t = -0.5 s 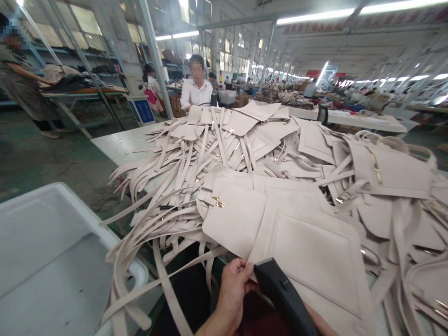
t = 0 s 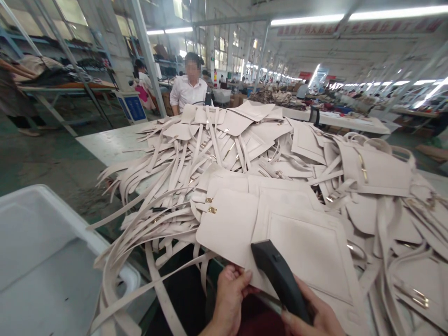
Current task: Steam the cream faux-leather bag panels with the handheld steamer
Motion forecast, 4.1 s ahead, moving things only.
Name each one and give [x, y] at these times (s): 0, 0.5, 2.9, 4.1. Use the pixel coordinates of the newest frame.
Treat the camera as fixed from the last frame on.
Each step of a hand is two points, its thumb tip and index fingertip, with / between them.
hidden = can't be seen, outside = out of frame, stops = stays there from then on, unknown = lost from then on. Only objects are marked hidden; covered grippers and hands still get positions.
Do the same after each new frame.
black handheld steamer: [281, 280] [287, 277] outside [365, 331]
cream bag panel with zipper and buckles: [277, 245] [270, 246] [249, 230] [239, 258]
left hand: [253, 271]/[248, 266] [256, 274]/[256, 273] [322, 324]/[318, 287] [311, 294]/[314, 269]
right hand: [282, 304]/[282, 270] [289, 295]/[285, 264] outside/[354, 323] outside/[361, 318]

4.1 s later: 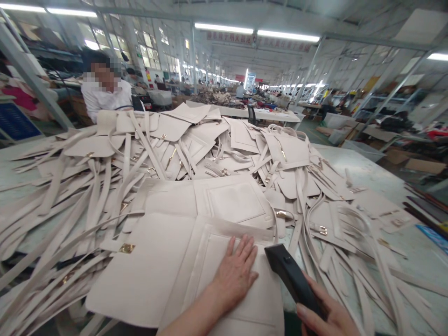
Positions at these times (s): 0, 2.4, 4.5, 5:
black handheld steamer: [294, 281] [290, 269] hidden hidden
cream bag panel with zipper and buckles: [193, 275] [189, 323] outside outside
left hand: [260, 273]/[260, 249] [265, 328]/[262, 287] [166, 314]/[178, 305] [171, 309]/[180, 299]
right hand: [294, 296]/[293, 271] [296, 273]/[296, 275] unknown

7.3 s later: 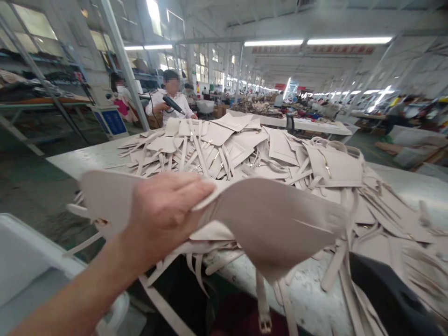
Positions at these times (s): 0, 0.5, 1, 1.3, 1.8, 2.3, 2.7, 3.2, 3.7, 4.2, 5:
black handheld steamer: hidden hidden hidden [344, 291] [324, 267] [315, 263] [325, 264] [315, 259] [312, 260] [316, 256] [253, 250]
cream bag panel with zipper and buckles: [224, 219] [250, 244] [246, 246] [246, 259] [244, 266] [243, 268] stops
left hand: [219, 208]/[219, 201] [252, 289]/[261, 281] [247, 288]/[258, 282] [249, 304]/[254, 303] [244, 315]/[247, 312] [240, 322]/[241, 317] [237, 318]/[237, 317] [238, 319]/[236, 316] [240, 318]/[236, 314] [243, 319]/[237, 316] [242, 325]/[236, 319]

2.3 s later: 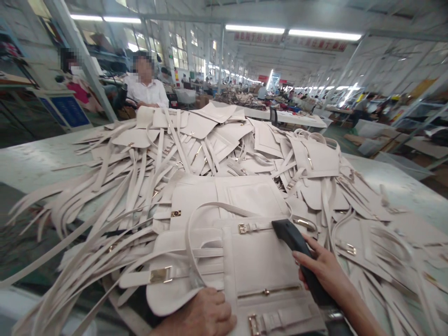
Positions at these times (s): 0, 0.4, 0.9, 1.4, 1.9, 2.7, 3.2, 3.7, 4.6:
black handheld steamer: [302, 259] [312, 259] [301, 254] [299, 255] [303, 251] [241, 254] [275, 260] [275, 305] [266, 254]
cream bag panel with zipper and buckles: [231, 273] [230, 274] [230, 274] [230, 273] [233, 275] [234, 272] [240, 247] [244, 232] [241, 237]
left hand: [229, 334]/[230, 329] [226, 330]/[225, 330] [227, 331]/[224, 329] [229, 328]/[225, 326] [232, 329]/[226, 327] [231, 334]/[225, 330] [247, 292]/[245, 293] [216, 285]/[227, 268] [214, 280]/[226, 269]
right hand: [295, 247]/[297, 232] [302, 251]/[307, 237] [291, 239]/[299, 228] [291, 251]/[300, 241] [292, 247]/[303, 235] [235, 253]/[237, 228] [269, 269]/[277, 242] [281, 331]/[267, 285] [259, 258]/[264, 234]

